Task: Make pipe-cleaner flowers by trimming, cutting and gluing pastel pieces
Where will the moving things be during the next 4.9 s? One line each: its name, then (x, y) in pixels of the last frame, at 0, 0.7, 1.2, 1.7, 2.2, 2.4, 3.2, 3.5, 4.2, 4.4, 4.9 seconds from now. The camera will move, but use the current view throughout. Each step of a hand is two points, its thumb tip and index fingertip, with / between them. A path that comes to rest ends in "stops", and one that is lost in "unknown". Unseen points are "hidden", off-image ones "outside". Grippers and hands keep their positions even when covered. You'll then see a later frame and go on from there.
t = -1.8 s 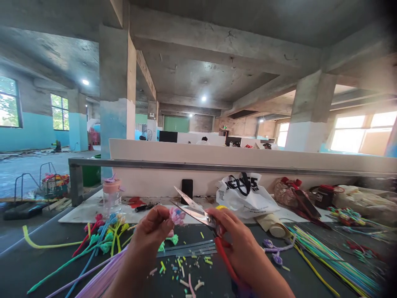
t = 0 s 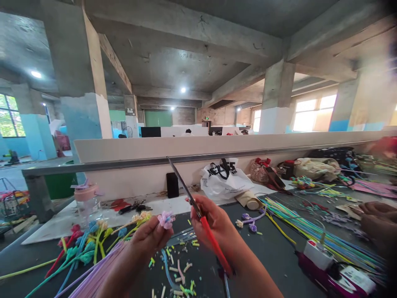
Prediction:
pink pipe-cleaner flower with blue stem: (166, 220) (177, 252) (183, 259) (190, 261) (200, 255) (201, 257) (197, 260) (187, 250) (190, 243) (189, 241) (172, 222)
scissors with red and yellow handles: (201, 217) (247, 287) (248, 287) (249, 287) (249, 287) (249, 289) (241, 293) (240, 280) (228, 278) (226, 274) (224, 260)
left hand: (166, 223)/(169, 220) (179, 256)/(179, 269) (183, 261)/(186, 275) (192, 263)/(195, 282) (202, 257)/(204, 279) (203, 260)/(202, 282) (196, 260)/(195, 282) (184, 255)/(186, 268) (192, 254)/(190, 258) (191, 251)/(189, 256) (172, 225)/(179, 235)
right hand: (195, 226)/(188, 207) outside/(238, 273) unknown

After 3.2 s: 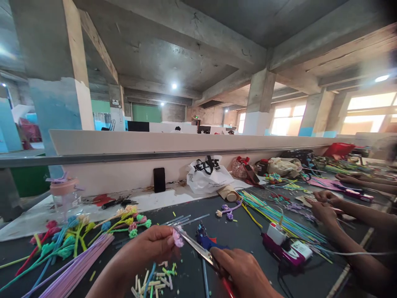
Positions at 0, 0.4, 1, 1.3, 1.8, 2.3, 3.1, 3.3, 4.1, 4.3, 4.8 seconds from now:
pink pipe-cleaner flower with blue stem: (178, 238) (170, 230) (173, 224) (172, 223) (158, 208) (142, 199) (175, 212) (167, 218) (162, 224) (162, 228) (168, 219)
scissors with red and yellow handles: (213, 262) (213, 252) (204, 252) (203, 249) (201, 239) (150, 274) (150, 270) stops
left hand: (177, 236)/(176, 255) (167, 234)/(168, 245) (174, 232)/(173, 237) (173, 231)/(172, 236) (158, 211)/(163, 219) (138, 204)/(141, 214) (167, 230)/(162, 238) (158, 218)/(156, 216) (155, 221)/(158, 215) (151, 224)/(149, 226) (161, 221)/(164, 225)
right hand: (220, 277)/(217, 273) (216, 280)/(205, 256) (216, 274)/(202, 243) (214, 268)/(202, 239) (193, 249)/(192, 236) (153, 274)/(152, 275) (175, 216)/(170, 226) (170, 220)/(164, 233) (159, 229)/(159, 242) (165, 233)/(161, 244) (167, 226)/(163, 239)

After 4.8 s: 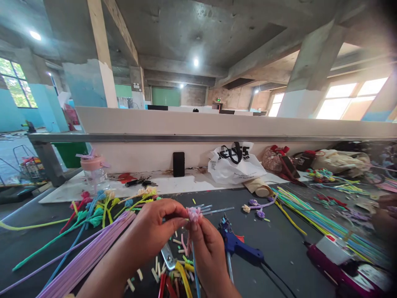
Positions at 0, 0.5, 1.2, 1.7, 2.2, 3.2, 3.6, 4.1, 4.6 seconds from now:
pink pipe-cleaner flower with blue stem: (194, 215) (195, 214) (194, 214) (191, 218) (193, 216) (199, 213) stops
left hand: (187, 218)/(190, 223) (191, 214)/(189, 219) (186, 215)/(189, 220) (182, 218)/(187, 226) (186, 218)/(191, 225) (191, 215)/(192, 224) (191, 213)/(194, 220) (190, 215)/(194, 219) (194, 215)/(196, 223)

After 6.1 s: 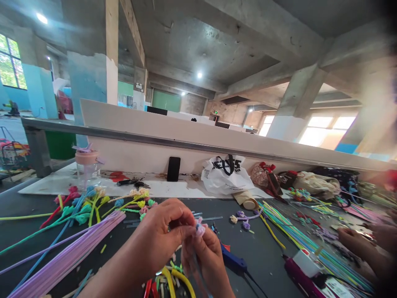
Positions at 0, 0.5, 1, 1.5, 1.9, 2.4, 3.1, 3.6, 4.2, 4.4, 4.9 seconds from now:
pink pipe-cleaner flower with blue stem: (199, 229) (191, 222) (190, 228) (199, 237) (200, 237) (197, 230) (196, 226) (199, 227) (199, 237) (198, 237) (192, 213)
left hand: (195, 226)/(194, 234) (186, 223)/(185, 233) (185, 227)/(185, 240) (182, 229)/(186, 237) (188, 239)/(195, 247) (189, 233)/(189, 245) (188, 231)/(188, 242) (182, 221)/(188, 227) (189, 233)/(193, 247) (188, 236)/(191, 251) (194, 219)/(194, 226)
right hand: (196, 234)/(189, 244) (191, 228)/(185, 244) (190, 234)/(185, 246) (198, 240)/(194, 262) (197, 240)/(191, 259) (195, 235)/(188, 244) (195, 231)/(190, 243) (199, 231)/(194, 247) (196, 241)/(190, 254) (195, 242)/(189, 255) (190, 218)/(184, 221)

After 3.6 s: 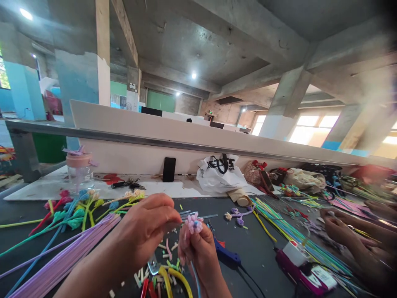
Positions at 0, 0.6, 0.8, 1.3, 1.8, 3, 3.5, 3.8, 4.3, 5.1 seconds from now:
pink pipe-cleaner flower with blue stem: (194, 224) (194, 233) (192, 234) (187, 212) (173, 203) (168, 234) stops
left hand: (176, 219)/(182, 225) (183, 230)/(188, 243) (182, 233)/(185, 247) (189, 218)/(189, 224) (177, 207)/(178, 214) (166, 238)/(171, 235) (171, 239)/(174, 244) (173, 240)/(174, 247) (170, 243)/(169, 255) (168, 241)/(164, 258)
right hand: (193, 228)/(188, 244) (190, 237)/(185, 250) (189, 239)/(184, 252) (185, 216)/(180, 220) (180, 218)/(176, 233) (180, 239)/(177, 234) (178, 241)/(175, 234) (179, 239)/(175, 233) (176, 235)/(176, 244) (177, 241)/(175, 243)

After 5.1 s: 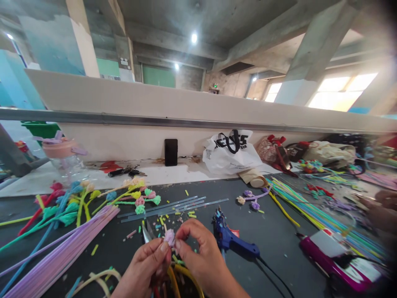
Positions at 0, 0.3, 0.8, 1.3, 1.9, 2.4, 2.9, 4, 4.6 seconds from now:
pink pipe-cleaner flower with blue stem: (169, 238) (171, 240) (171, 242) (165, 237) (164, 233) (168, 239) (168, 244) (165, 293) outside
left hand: (170, 244)/(166, 263) (169, 245)/(168, 264) (170, 249)/(170, 261) (169, 246)/(174, 242) (167, 241)/(169, 247) (170, 249)/(173, 251) (170, 252)/(173, 246) (161, 288)/outside outside
right hand: (181, 242)/(179, 246) (180, 246)/(179, 250) (175, 247)/(180, 253) (180, 247)/(168, 238) (178, 246)/(165, 238) (181, 240)/(176, 247) (181, 248)/(176, 253) (174, 279)/(166, 281) (180, 280)/(170, 297)

